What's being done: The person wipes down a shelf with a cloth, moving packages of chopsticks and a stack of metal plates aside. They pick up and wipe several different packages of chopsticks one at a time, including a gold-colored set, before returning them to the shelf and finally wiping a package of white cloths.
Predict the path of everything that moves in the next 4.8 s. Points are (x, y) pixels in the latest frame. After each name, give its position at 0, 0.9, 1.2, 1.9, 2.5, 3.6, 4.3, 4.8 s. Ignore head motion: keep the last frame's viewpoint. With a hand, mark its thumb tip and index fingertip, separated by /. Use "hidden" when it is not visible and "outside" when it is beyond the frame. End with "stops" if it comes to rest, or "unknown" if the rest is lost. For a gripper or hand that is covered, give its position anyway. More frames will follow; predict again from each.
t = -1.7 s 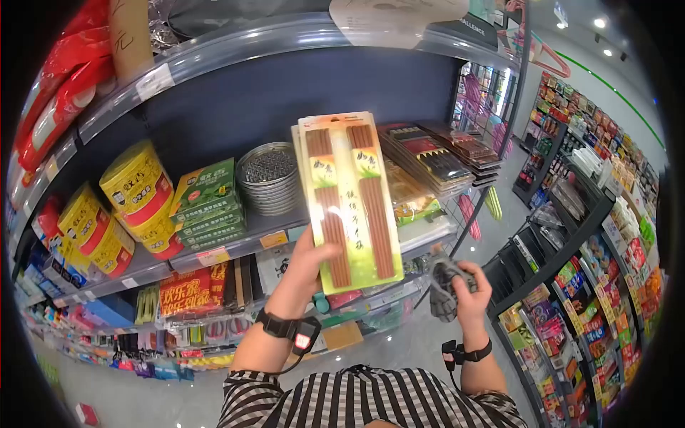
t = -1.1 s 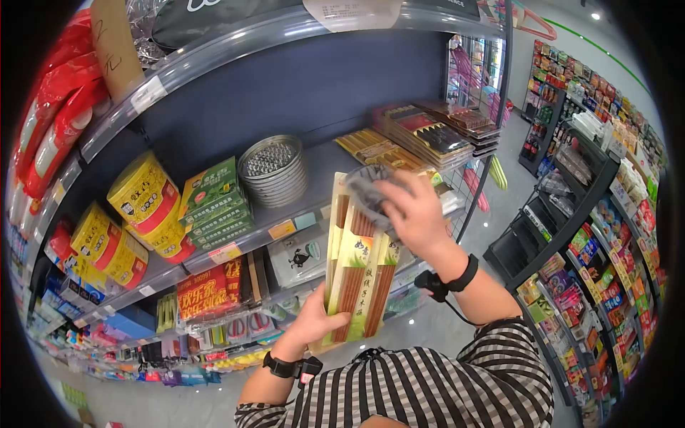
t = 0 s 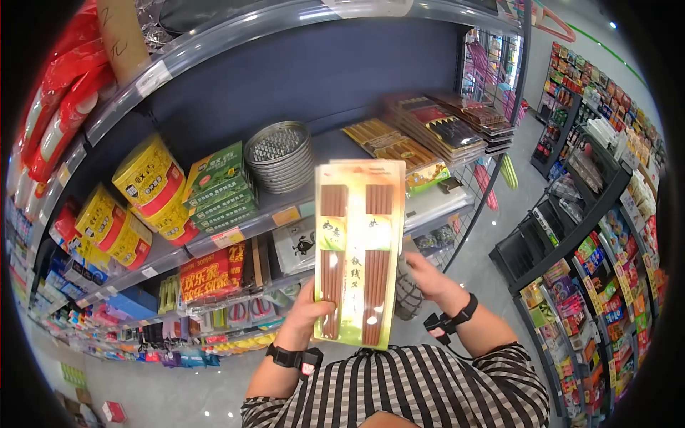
gray checked cloth: (408, 291) (398, 283) (435, 298) (387, 287) (322, 310) (376, 281) (380, 326) (390, 315)
stack of green chopstick packs: (359, 255) (348, 279) (346, 263) (329, 289) (323, 288) (304, 307) (327, 302) (322, 307)
left hand: (335, 305)/(336, 271) (334, 303)/(330, 278) (300, 312)/(292, 289) (323, 303)/(324, 285) (317, 302)/(316, 286) (296, 317)/(298, 303) (327, 321)/(316, 299) (317, 318)/(313, 305)
right hand: (392, 269)/(380, 257) (379, 288)/(369, 275) (416, 281)/(408, 257) (370, 283)/(373, 263) (346, 320)/(318, 306) (374, 287)/(356, 268) (346, 319)/(345, 294) (369, 295)/(370, 279)

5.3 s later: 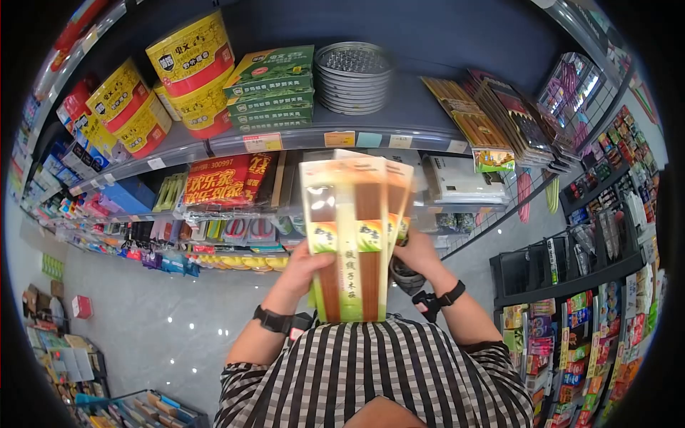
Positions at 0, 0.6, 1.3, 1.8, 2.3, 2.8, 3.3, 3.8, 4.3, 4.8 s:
gray checked cloth: (406, 276) (413, 282) (363, 209) (413, 208) (358, 302) (419, 294) (410, 299) (399, 294) stops
stack of green chopstick packs: (353, 238) (353, 255) (368, 257) (361, 254) (358, 258) (358, 249) (368, 234) (375, 237) (366, 248) (364, 242)
left hand: (330, 257)/(334, 235) (337, 261)/(340, 243) (361, 264)/(363, 237) (355, 261)/(356, 238) (345, 249)/(353, 244) (344, 261)/(345, 242) (362, 269)/(348, 229) (364, 269)/(346, 211) (357, 275)/(348, 240) (342, 291)/(346, 280)
right hand: (387, 246)/(399, 233) (387, 256)/(388, 237) (363, 212)/(359, 190) (413, 200)/(415, 183) (369, 309)/(357, 298) (413, 283)/(406, 258) (391, 282)/(389, 245) (381, 268)/(378, 239) stops

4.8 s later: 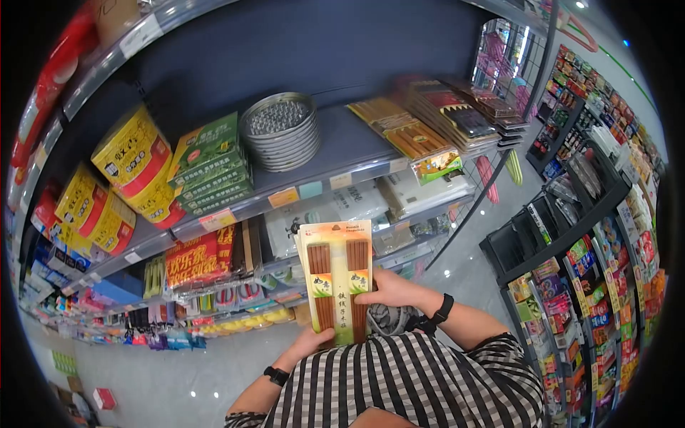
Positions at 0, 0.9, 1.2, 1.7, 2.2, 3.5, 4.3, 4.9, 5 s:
gray checked cloth: (390, 319) (432, 218) (425, 207) (433, 235) (449, 291) (460, 307) (506, 288) (468, 293) (459, 297)
stack of green chopstick packs: (338, 282) (311, 244) (315, 244) (333, 220) (370, 157) (359, 136) stops
gold chopstick pack: (407, 136) (408, 138) (415, 141) (420, 158) (449, 195) (450, 206) (463, 281) (444, 291) (438, 293)
left hand: (334, 331)/(335, 319) (311, 314)/(307, 292) (313, 315)/(308, 295) (329, 288)/(328, 265) (358, 180)/(364, 180) (402, 218)/(411, 219) (470, 291)/(477, 278) (444, 318)/(456, 306) (435, 321)/(447, 312)
right hand: (358, 303)/(352, 272) (466, 169)/(437, 178) (450, 167)/(436, 161) (458, 193)/(440, 191) (479, 243)/(466, 226) (482, 257)/(469, 239) (518, 290)/(517, 276) (456, 314)/(469, 296) (449, 315)/(461, 299)

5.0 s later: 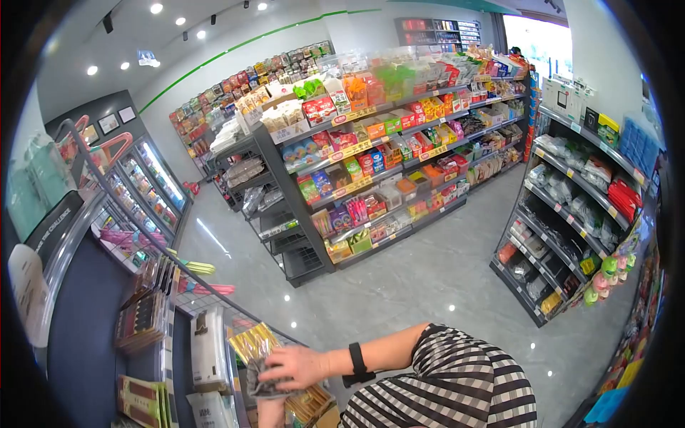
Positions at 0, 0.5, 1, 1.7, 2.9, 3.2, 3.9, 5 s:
gray checked cloth: (263, 378) (264, 395) (264, 332) (280, 344) (288, 373) (213, 362) (177, 374) (170, 371)
gold chopstick pack: (283, 377) (288, 396) (290, 389) (202, 373) (198, 328) (152, 329) (138, 359) (143, 359)
left hand: (297, 390)/(293, 377) (293, 411)/(287, 396) (287, 412)/(286, 399) (218, 387)/(209, 378) outside outside outside (156, 422)/(163, 416)
right hand: (281, 386)/(265, 377) (281, 401)/(262, 392) (274, 325)/(262, 330) (282, 341)/(274, 333) (262, 339)/(255, 327) (181, 329)/(180, 323) (155, 354)/(159, 373) (155, 344)/(155, 364)

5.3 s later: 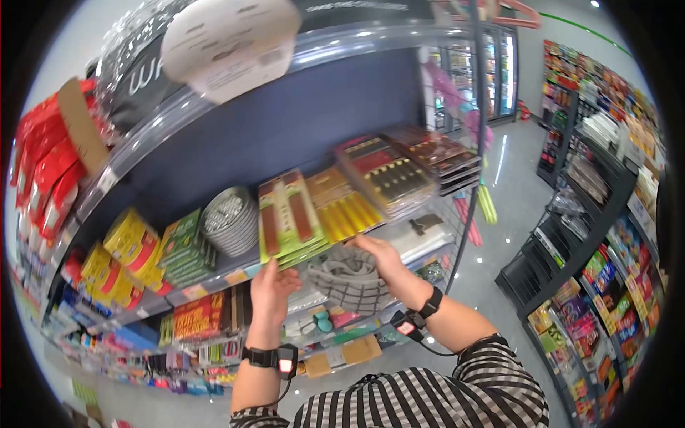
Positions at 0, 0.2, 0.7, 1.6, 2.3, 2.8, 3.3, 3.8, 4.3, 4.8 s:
gray checked cloth: (348, 278) (338, 277) (416, 249) (464, 294) (469, 267) (461, 271) (466, 272) (464, 333) (453, 297) (470, 322)
gold chopstick pack: (341, 203) (341, 203) (341, 203) (341, 203) (341, 203) (341, 203) (341, 203) (341, 203) (341, 203) (354, 195)
stack of red-and-gold packs of black chopsticks: (385, 174) (385, 174) (385, 174) (386, 170) (406, 219) (407, 223) (422, 212) (434, 292) (394, 252) (398, 247)
left hand: (270, 259)/(284, 262) (275, 260)/(286, 265) (348, 300)/(351, 298) (388, 201)/(395, 167) (412, 273)/(425, 248) (414, 281)/(369, 259) (428, 272)/(391, 244) (430, 327)/(411, 308) (391, 268)/(372, 258) (358, 227)/(366, 196)
right hand: (359, 237)/(347, 245) (350, 237)/(339, 247) (435, 207)/(420, 216) (458, 268)/(450, 269) (466, 219)/(437, 230) (438, 251)/(421, 239) (450, 263)/(434, 233) (449, 325)/(440, 317) (448, 271)/(445, 271) (463, 301)/(462, 301)

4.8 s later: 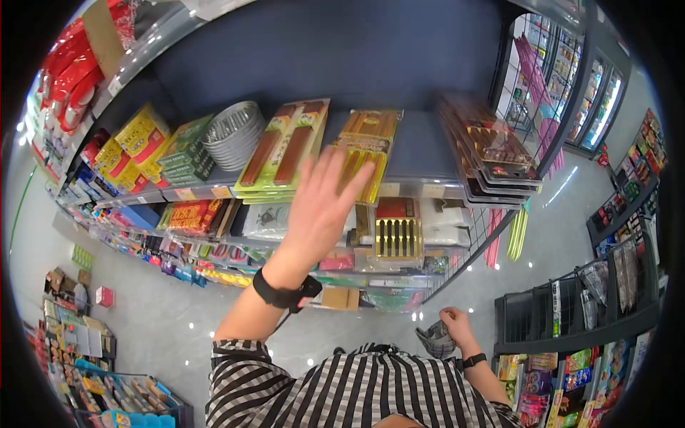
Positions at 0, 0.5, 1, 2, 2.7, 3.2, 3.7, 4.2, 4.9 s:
gray checked cloth: (436, 339) (435, 348) (443, 304) (440, 339) (416, 317) (497, 273) (496, 308) (494, 309) (474, 338)
gold chopstick pack: (364, 152) (347, 148) stops
stack of dark brown chopstick packs: (490, 150) (490, 150) (490, 150) (490, 150) (490, 150) (490, 150) (480, 150) (475, 190) (465, 259)
left hand: (344, 193)/(363, 161) (340, 188)/(357, 160) (418, 312)/(430, 263) (365, 302)/(367, 285) (341, 280)/(346, 272) (426, 246)/(438, 232) (482, 158)/(482, 171) (470, 244)/(469, 239) (446, 314)/(435, 272)
right hand: (442, 314)/(441, 314) (440, 326)/(441, 324) (467, 272)/(458, 269) (438, 331)/(445, 320) (416, 307)/(431, 299) (508, 265)/(515, 249) (498, 299)/(497, 276) (513, 288)/(504, 264) (470, 315)/(471, 284)

